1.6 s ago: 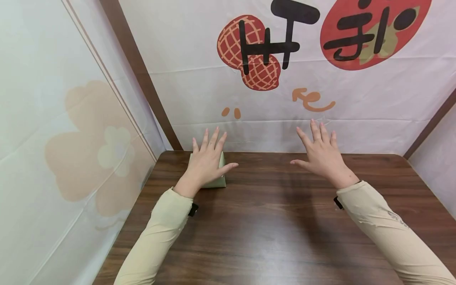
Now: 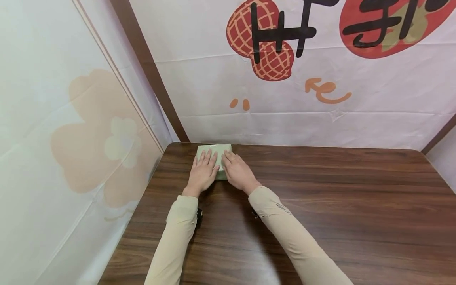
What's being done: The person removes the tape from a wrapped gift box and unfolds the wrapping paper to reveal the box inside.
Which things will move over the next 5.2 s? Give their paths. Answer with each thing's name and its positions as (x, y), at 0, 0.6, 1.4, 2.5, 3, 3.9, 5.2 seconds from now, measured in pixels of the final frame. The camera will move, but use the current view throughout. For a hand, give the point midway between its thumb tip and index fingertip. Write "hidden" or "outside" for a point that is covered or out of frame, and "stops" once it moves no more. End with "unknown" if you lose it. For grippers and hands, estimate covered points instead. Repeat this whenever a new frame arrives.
gift box wrapped in light green paper: (214, 162) (214, 161) (214, 161) (228, 163) (234, 164) (244, 167) (267, 171)
right hand: (214, 162) (212, 167) (207, 164) (222, 165) (228, 166) unknown

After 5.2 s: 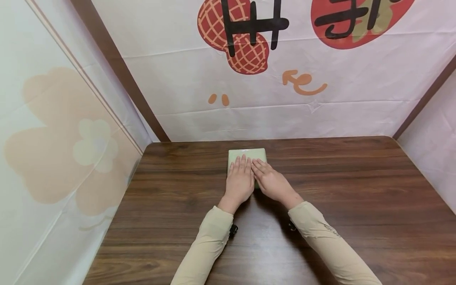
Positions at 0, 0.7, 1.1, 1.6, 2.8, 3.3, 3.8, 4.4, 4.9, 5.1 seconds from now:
gift box wrapped in light green paper: (247, 167) (256, 168) (261, 169) (267, 169) (269, 170) (272, 172) (274, 175) (275, 172) (276, 167) (276, 168)

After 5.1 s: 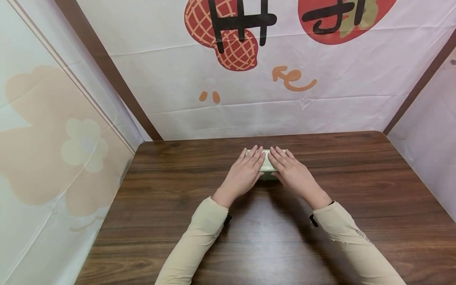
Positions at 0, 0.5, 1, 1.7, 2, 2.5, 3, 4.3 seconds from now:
gift box wrapped in light green paper: (267, 164) (267, 167) (266, 174) (264, 178) (264, 176) (263, 167) (261, 167) (255, 170)

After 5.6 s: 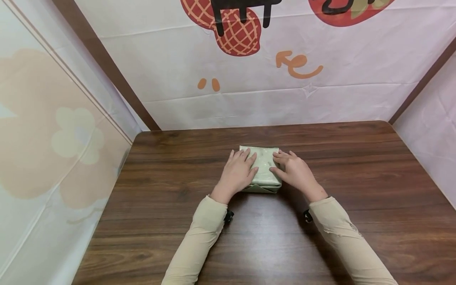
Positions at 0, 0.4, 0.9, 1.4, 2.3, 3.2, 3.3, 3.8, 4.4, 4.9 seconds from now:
right hand: (262, 163) (263, 162) (263, 164) (261, 164) (255, 151) (255, 151) (254, 150) (255, 152) (257, 141) (257, 136)

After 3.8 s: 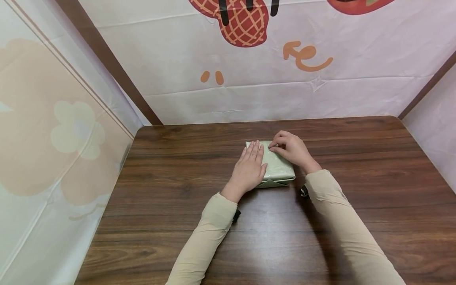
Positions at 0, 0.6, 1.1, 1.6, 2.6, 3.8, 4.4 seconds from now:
right hand: (260, 148) (262, 137) (262, 132) (260, 130) (267, 155) (268, 156) (276, 155)

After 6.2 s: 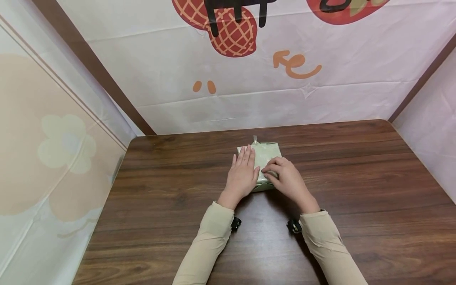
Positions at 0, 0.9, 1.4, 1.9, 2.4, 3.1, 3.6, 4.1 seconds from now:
gift box wrapped in light green paper: (260, 166) (265, 172) (266, 173) (267, 173) (266, 172) (267, 168) stops
left hand: (248, 158) (246, 169) (254, 159) stops
right hand: (254, 174) (265, 173) (266, 171) (273, 169) (275, 167) (282, 160) (296, 160) (304, 168)

